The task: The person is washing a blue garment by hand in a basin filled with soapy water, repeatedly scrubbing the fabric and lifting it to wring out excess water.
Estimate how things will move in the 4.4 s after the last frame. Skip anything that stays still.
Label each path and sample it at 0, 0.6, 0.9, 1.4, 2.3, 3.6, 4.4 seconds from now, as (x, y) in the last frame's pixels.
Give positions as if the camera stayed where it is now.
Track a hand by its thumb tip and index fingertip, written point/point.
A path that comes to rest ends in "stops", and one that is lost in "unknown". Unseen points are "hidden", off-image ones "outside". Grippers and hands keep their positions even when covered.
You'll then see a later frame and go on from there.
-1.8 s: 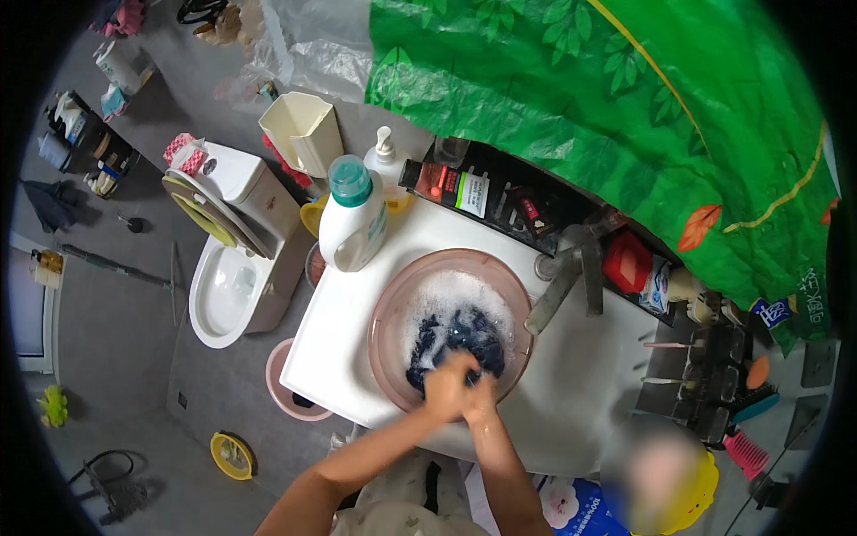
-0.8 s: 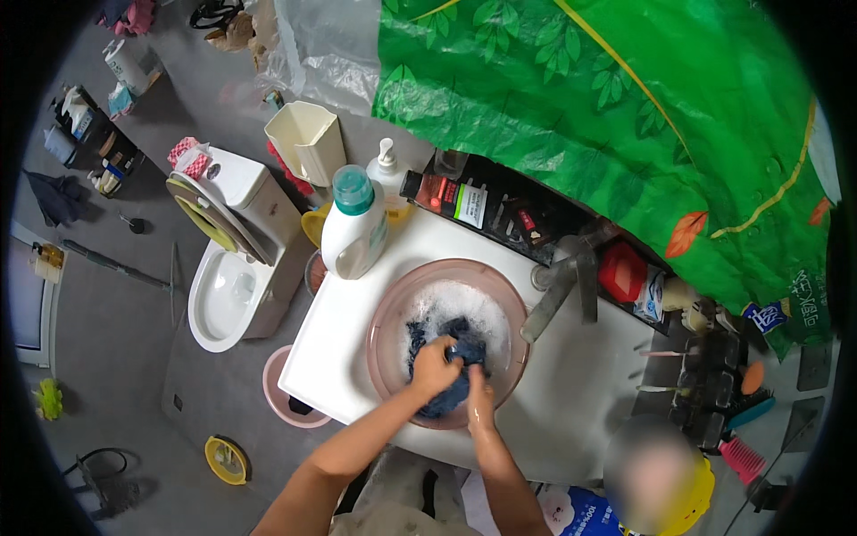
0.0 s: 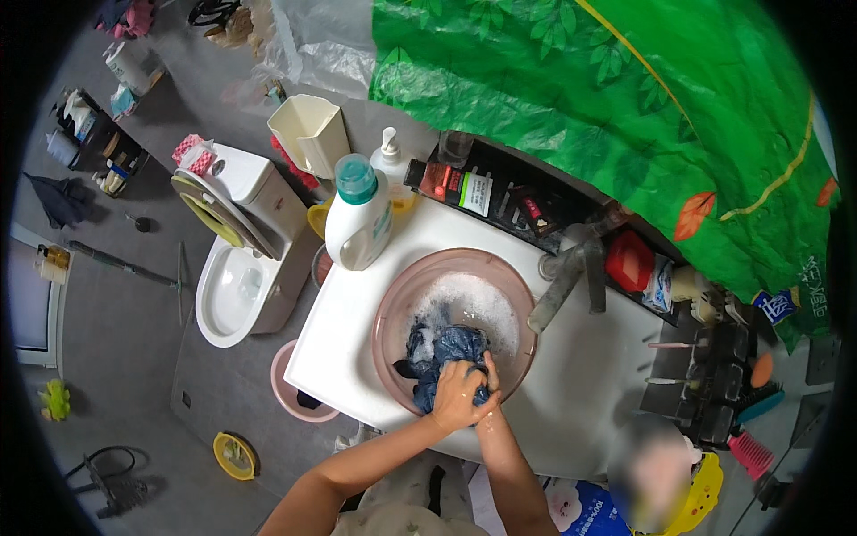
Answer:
dark blue garment: (446, 356) (459, 373) (471, 376) (446, 356) (452, 342) (457, 331) (473, 333)
left hand: (491, 391)/(479, 384) (452, 361)/(441, 355) (466, 375)/(469, 364) (425, 298)/(420, 307) (429, 336)/(444, 314) (429, 362)/(432, 331) (465, 344)/(474, 322)
right hand: (490, 359)/(471, 353) (470, 372)/(478, 362) (490, 359)/(483, 354) (500, 365)/(490, 359) (466, 350)/(481, 344) (470, 354)/(478, 361) (469, 350)/(461, 335)

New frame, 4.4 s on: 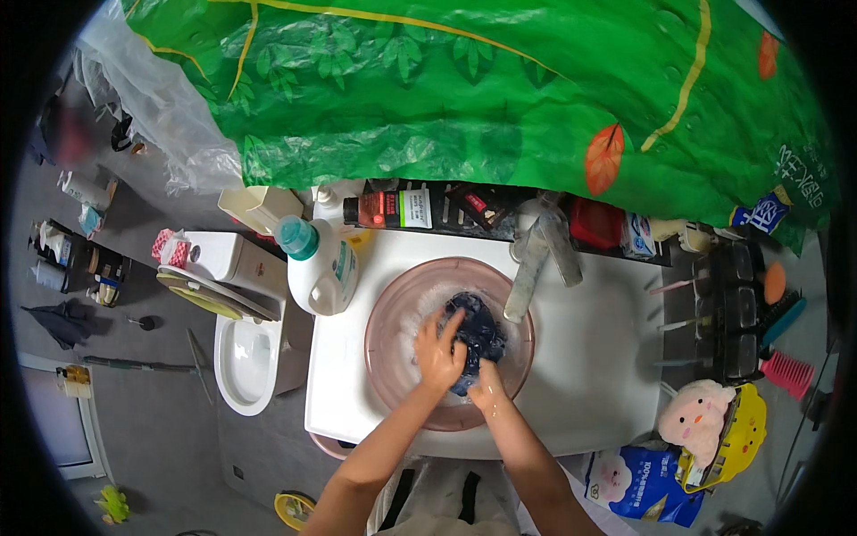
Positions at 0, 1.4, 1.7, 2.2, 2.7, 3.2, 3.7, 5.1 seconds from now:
dark blue garment: (474, 336) (487, 348) (462, 346) (464, 354) (471, 347) (476, 348) stops
left hand: (466, 351)/(468, 327) (448, 362)/(430, 342) (443, 358)/(431, 354) (416, 339)/(406, 324) (442, 329)/(438, 318) (435, 328)/(433, 325) (485, 377)/(475, 387) (456, 355)/(436, 350)
right hand: (477, 352)/(466, 340) (497, 395)/(510, 399) (475, 346)/(483, 334) (491, 375)/(490, 379) (467, 371)/(470, 355) (466, 361)/(452, 371) (465, 354)/(452, 351) (430, 390)/(447, 387)

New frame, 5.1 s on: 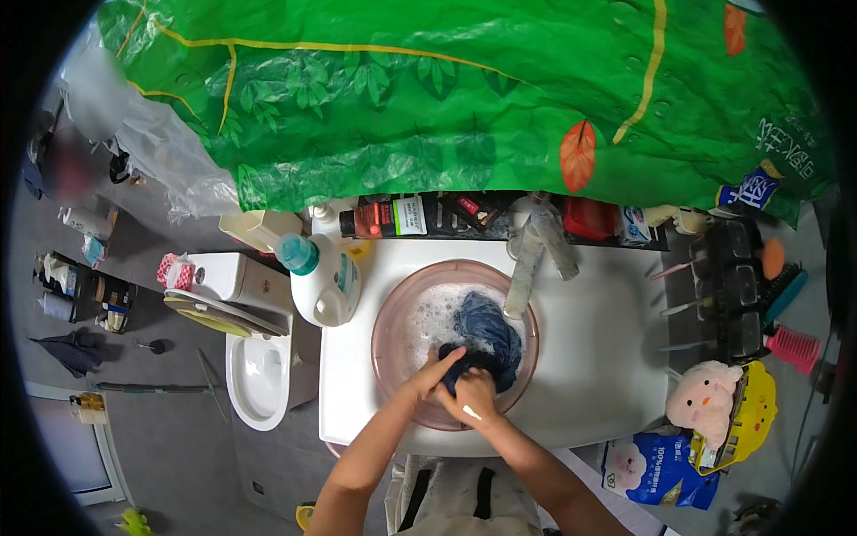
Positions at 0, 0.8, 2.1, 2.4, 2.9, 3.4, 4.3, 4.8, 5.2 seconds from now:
dark blue garment: (485, 346) (470, 354) (471, 352) (477, 357) (456, 366) (472, 359) (464, 372) (460, 364) (471, 367)
left hand: (460, 356)/(441, 353) (478, 365)/(471, 341) (464, 364)/(460, 336) (488, 370)/(468, 352) (502, 390)/(491, 385) (422, 351)/(434, 364) (453, 340)/(449, 322) (516, 372)/(508, 361) (471, 325)/(462, 331)
right hand: (438, 392)/(454, 387) (483, 338)/(461, 337) (487, 362)/(475, 371) (488, 353)/(471, 352) (499, 355)/(466, 356) (519, 326)/(513, 332) (498, 342)/(504, 336) (508, 329)/(485, 330) (512, 339)/(510, 336)

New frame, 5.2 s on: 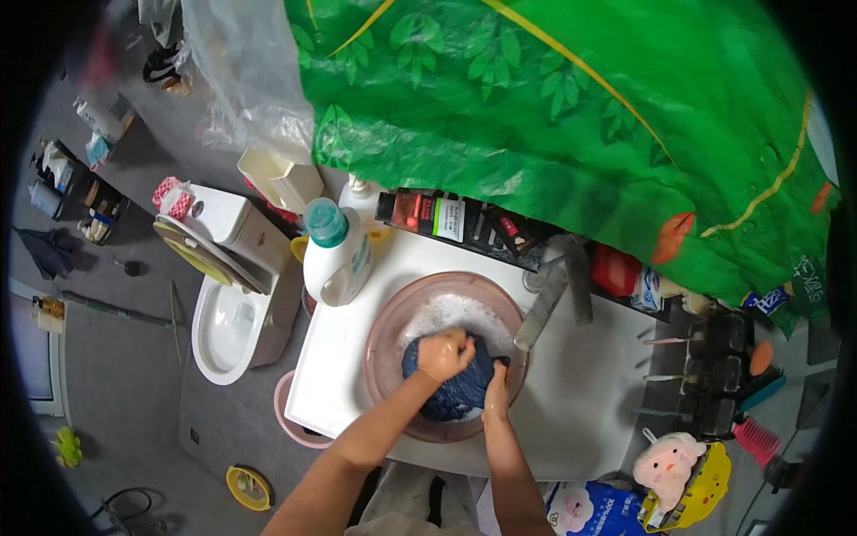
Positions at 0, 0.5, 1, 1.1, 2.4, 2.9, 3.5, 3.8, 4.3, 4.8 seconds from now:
dark blue garment: (455, 381) (433, 377) (450, 375) (448, 376) (422, 373) (434, 383) (463, 375) (459, 381) (453, 384) (467, 389)
left hand: (468, 341)/(457, 344) (451, 350)/(454, 328) (493, 389)/(484, 370) (497, 390)/(479, 373) (442, 354)/(453, 334) (447, 379)/(448, 345) (469, 386)/(480, 364) (475, 367)/(475, 349) (489, 402)/(485, 395) (453, 372)/(449, 375)
right hand: (502, 364)/(499, 360) (457, 378)/(465, 379) (503, 345)/(486, 348) (491, 354)/(478, 353) (440, 389)/(470, 370) (459, 376)/(479, 361) (499, 351)/(465, 353) (476, 372)/(461, 364) (482, 378)/(466, 370) (494, 367)/(505, 362)

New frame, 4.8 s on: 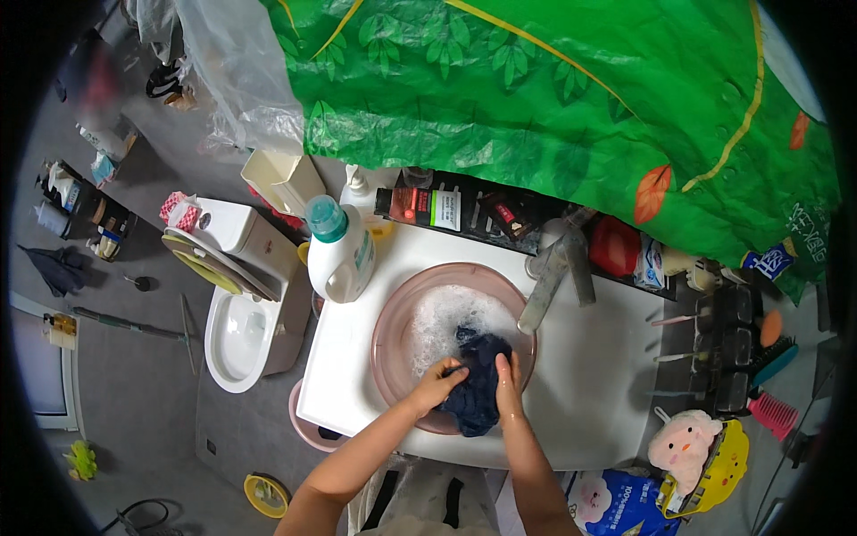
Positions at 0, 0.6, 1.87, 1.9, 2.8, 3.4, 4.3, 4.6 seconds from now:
dark blue garment: (475, 379) (463, 355) (453, 367) (453, 368) (457, 363) (466, 358) (466, 367) (461, 358)
left hand: (460, 362)/(457, 366) (447, 336)/(442, 311) (493, 382)/(487, 368) (492, 380)/(486, 368) (438, 370)/(430, 353) (417, 344)/(416, 342) (432, 340)/(441, 333) (439, 322)/(436, 304)
right hand: (501, 355)/(512, 351) (465, 354)/(489, 339) (488, 352)/(476, 353) (487, 354)/(476, 355) (475, 375)/(476, 349) (500, 385)/(513, 390) (467, 397)/(467, 374) (463, 375)/(472, 351)

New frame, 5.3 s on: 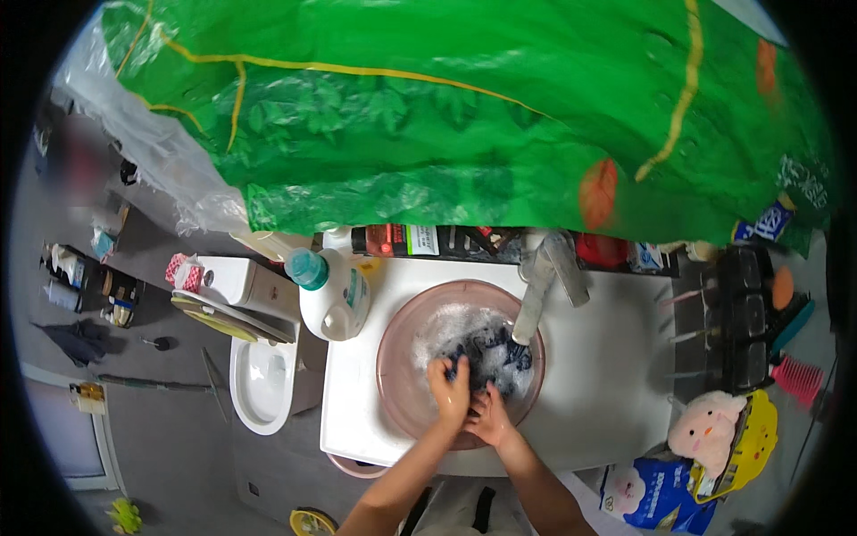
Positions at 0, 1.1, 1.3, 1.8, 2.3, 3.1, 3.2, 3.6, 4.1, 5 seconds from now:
dark blue garment: (482, 362) (486, 364) (482, 364) (474, 356) (472, 368) (478, 385) (471, 386) (479, 387) (478, 371) (497, 372)
left hand: (465, 362)/(453, 370) (470, 378)/(470, 377) (471, 385)/(474, 359) (485, 392)/(473, 374) (463, 378)/(475, 389) (472, 386)/(459, 361) (489, 405)/(483, 380) (490, 395)/(487, 390) (423, 375)/(408, 360) (502, 369)/(499, 345)
right hand: (492, 382)/(470, 388) (467, 395)/(476, 400) (489, 386)/(478, 393) (490, 370)/(468, 370) (475, 379)/(481, 382) (488, 388)/(476, 381) (498, 379)/(475, 377) (496, 384)/(489, 384) (532, 377)/(537, 375) (513, 337)/(499, 341)

